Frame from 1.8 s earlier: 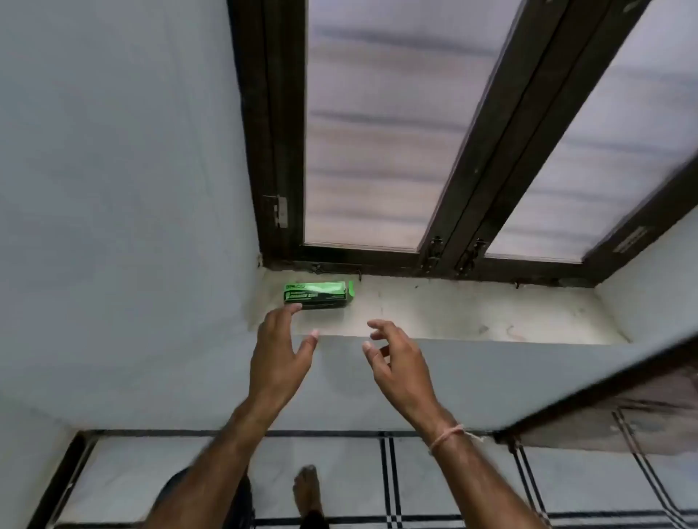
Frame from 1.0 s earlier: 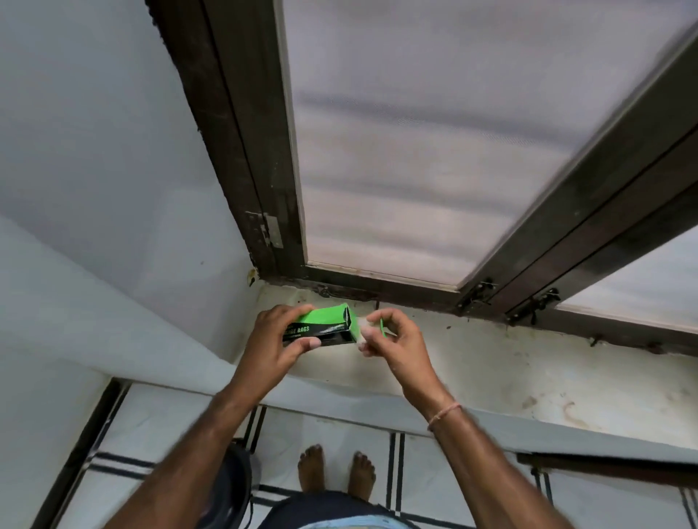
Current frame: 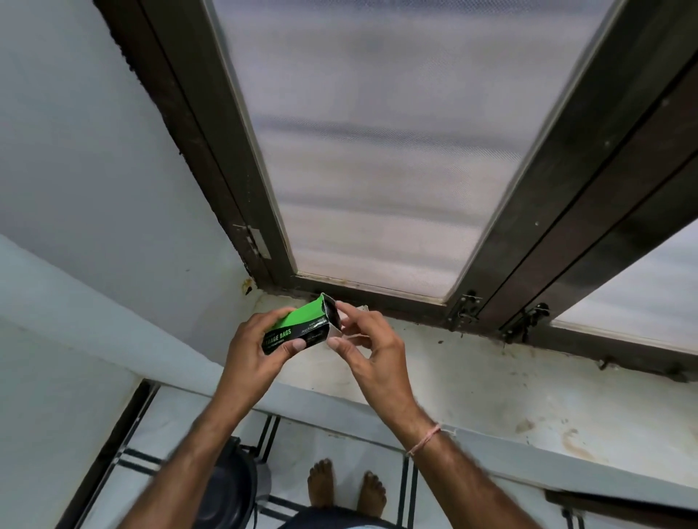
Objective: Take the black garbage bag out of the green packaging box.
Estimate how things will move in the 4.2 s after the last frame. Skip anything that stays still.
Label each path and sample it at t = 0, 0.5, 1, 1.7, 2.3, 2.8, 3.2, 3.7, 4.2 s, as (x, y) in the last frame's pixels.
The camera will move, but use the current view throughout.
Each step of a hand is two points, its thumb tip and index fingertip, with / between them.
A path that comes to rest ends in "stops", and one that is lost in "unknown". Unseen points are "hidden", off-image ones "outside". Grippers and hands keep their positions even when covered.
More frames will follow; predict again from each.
green and black cardboard box: (302, 326) (338, 318) (304, 329) (288, 338) stops
roll of black garbage bags: hidden hidden (365, 347) (336, 351) (291, 400) (235, 426) (225, 437) (213, 458) (209, 461)
single black garbage bag: hidden hidden hidden hidden (324, 388) (277, 429) (267, 437) (251, 457) (254, 456)
left hand: (302, 340)/(292, 307) (315, 346)/(331, 296) (295, 347)/(302, 312) (332, 332)/(340, 324) (301, 364)/(320, 366) (241, 375)/(272, 377) (227, 385)/(264, 393) (209, 393)/(255, 406) (203, 399)/(251, 410)
right hand: (332, 335)/(338, 300) (346, 337)/(345, 311) (367, 359)/(379, 340) (338, 346)/(347, 334) (347, 348)/(335, 345) (295, 372)/(288, 392) (265, 392)/(274, 401) (244, 402)/(249, 415) (272, 392)/(255, 400)

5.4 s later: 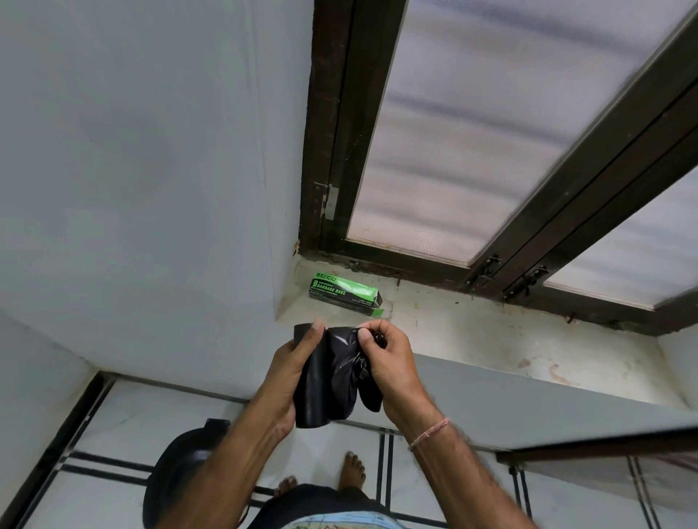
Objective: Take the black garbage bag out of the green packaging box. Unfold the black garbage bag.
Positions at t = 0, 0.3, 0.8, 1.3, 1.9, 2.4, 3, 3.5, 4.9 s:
green and black cardboard box: (345, 292) (345, 292) (345, 292) (345, 292) (345, 292) (345, 292) (345, 292) (356, 294) (380, 292)
roll of black garbage bags: (312, 376) (313, 375) (308, 375) (318, 380) (318, 364) (315, 360) (365, 322) (419, 291) (442, 288)
single black garbage bag: (356, 371) (355, 376) (355, 375) (356, 377) (370, 364) (397, 375) (413, 382) (453, 342) (482, 326)
left hand: (324, 320)/(339, 338) (326, 320)/(340, 338) (323, 318)/(336, 337) (333, 327)/(340, 341) (318, 313)/(322, 329) (312, 307)/(314, 325) (350, 290)/(347, 299) (370, 309)/(356, 270) (389, 307)/(380, 274)
right hand: (362, 332)/(354, 337) (341, 327)/(335, 340) (335, 340)/(337, 336) (343, 334)/(344, 339) (373, 322)/(370, 327) (392, 328)/(394, 334) (373, 332)/(370, 317) (435, 291)/(426, 287) (446, 287)/(439, 276)

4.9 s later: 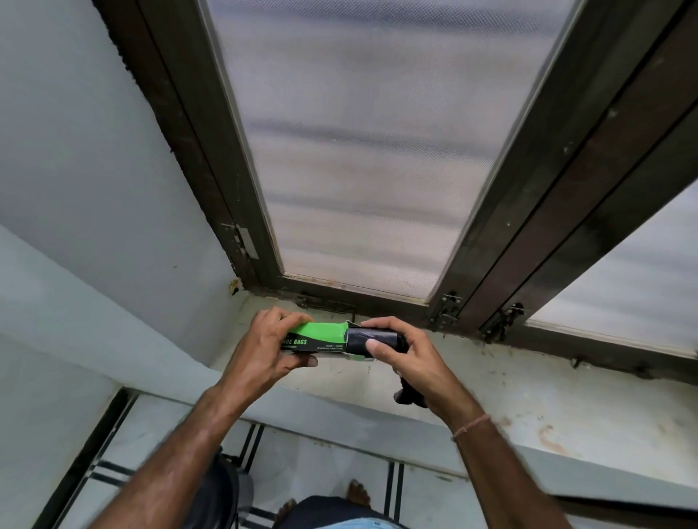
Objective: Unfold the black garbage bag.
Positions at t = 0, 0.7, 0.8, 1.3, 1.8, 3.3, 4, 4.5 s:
green and black cardboard box: (313, 338) (320, 342) (319, 344) (315, 346) (311, 349) (308, 361) (311, 357) (305, 354)
single black garbage bag: (410, 393) (385, 388) (386, 388) (376, 383) (396, 390) (371, 396) (372, 398) (361, 389)
left hand: (316, 358)/(311, 319) (329, 362)/(315, 329) (329, 363)/(314, 331) (327, 368)/(310, 333) (318, 371)/(306, 333) (315, 381)/(308, 343) (318, 378)/(307, 341) (307, 372)/(298, 338)
right hand: (369, 341)/(364, 327) (356, 343)/(354, 331) (356, 340)/(359, 323) (352, 349)/(347, 332) (376, 334)/(366, 322) (344, 353)/(342, 349) (345, 355)/(345, 348) (338, 354)/(335, 349)

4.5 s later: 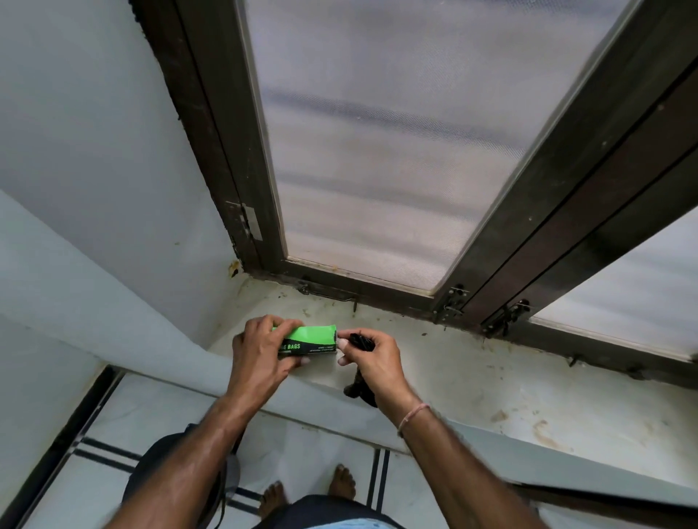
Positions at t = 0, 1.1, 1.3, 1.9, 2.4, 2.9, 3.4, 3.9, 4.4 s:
green and black cardboard box: (306, 340) (291, 341) stops
single black garbage bag: (362, 378) (182, 476) outside outside outside outside outside outside outside
left hand: (308, 359)/(300, 324) (183, 445)/(190, 463) (32, 496)/(55, 504) outside outside outside outside outside outside
right hand: (341, 342)/(338, 337) (208, 416)/(178, 424) (62, 503)/(58, 510) outside outside outside outside outside outside

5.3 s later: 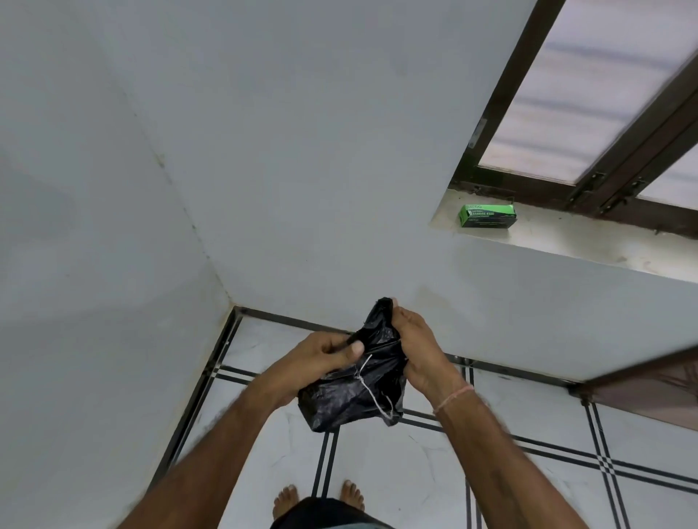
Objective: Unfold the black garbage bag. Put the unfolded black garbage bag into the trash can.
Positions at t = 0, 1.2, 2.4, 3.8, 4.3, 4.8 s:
single black garbage bag: (357, 380) (356, 357) (340, 380) (298, 341) (323, 245) (286, 308)
left hand: (363, 342)/(365, 359) (340, 336)/(345, 346) (277, 339)/(303, 351) (224, 323)/(236, 312) (285, 253)/(297, 260) (222, 265)/(254, 276)
right hand: (388, 300)/(375, 325) (359, 340)/(360, 353) (364, 359)/(353, 361) (400, 317)/(366, 325) (309, 262)/(321, 253) (340, 267)/(328, 280)

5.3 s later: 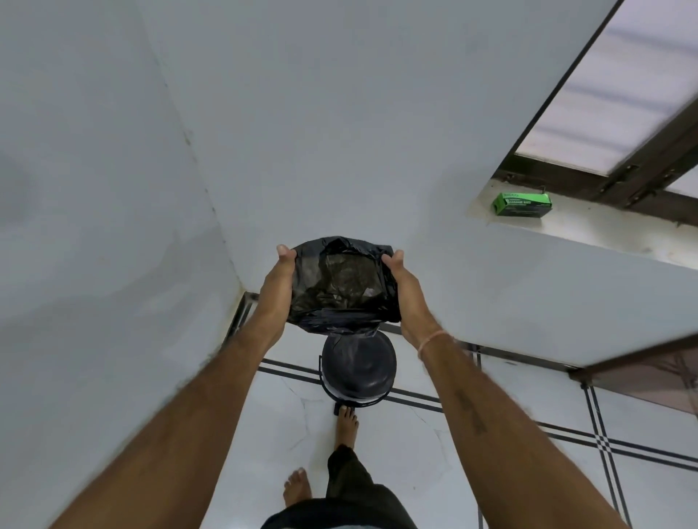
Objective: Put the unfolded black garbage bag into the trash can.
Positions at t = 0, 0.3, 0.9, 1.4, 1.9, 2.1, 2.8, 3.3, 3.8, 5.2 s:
single black garbage bag: (342, 287) (351, 301) (361, 356) (357, 359) (359, 361) (357, 365) (354, 356) (357, 349) (358, 351) (351, 361)
left hand: (286, 244)/(317, 254) (303, 261)/(317, 273) (345, 332)/(350, 340) (332, 339)/(338, 343) (357, 337)/(354, 330) (357, 345)/(351, 349) (338, 326)/(337, 333) (338, 325)/(334, 332) (322, 344)/(322, 348) (316, 372)/(320, 373)
right hand: (392, 250)/(368, 263) (399, 273)/(378, 279) (384, 340)/(372, 347) (385, 340)/(375, 346) (383, 345)/(376, 345) (384, 345)/(377, 346) (377, 343)/(378, 332) (382, 330)/(384, 341) (391, 360)/(394, 358) (367, 384)/(371, 383)

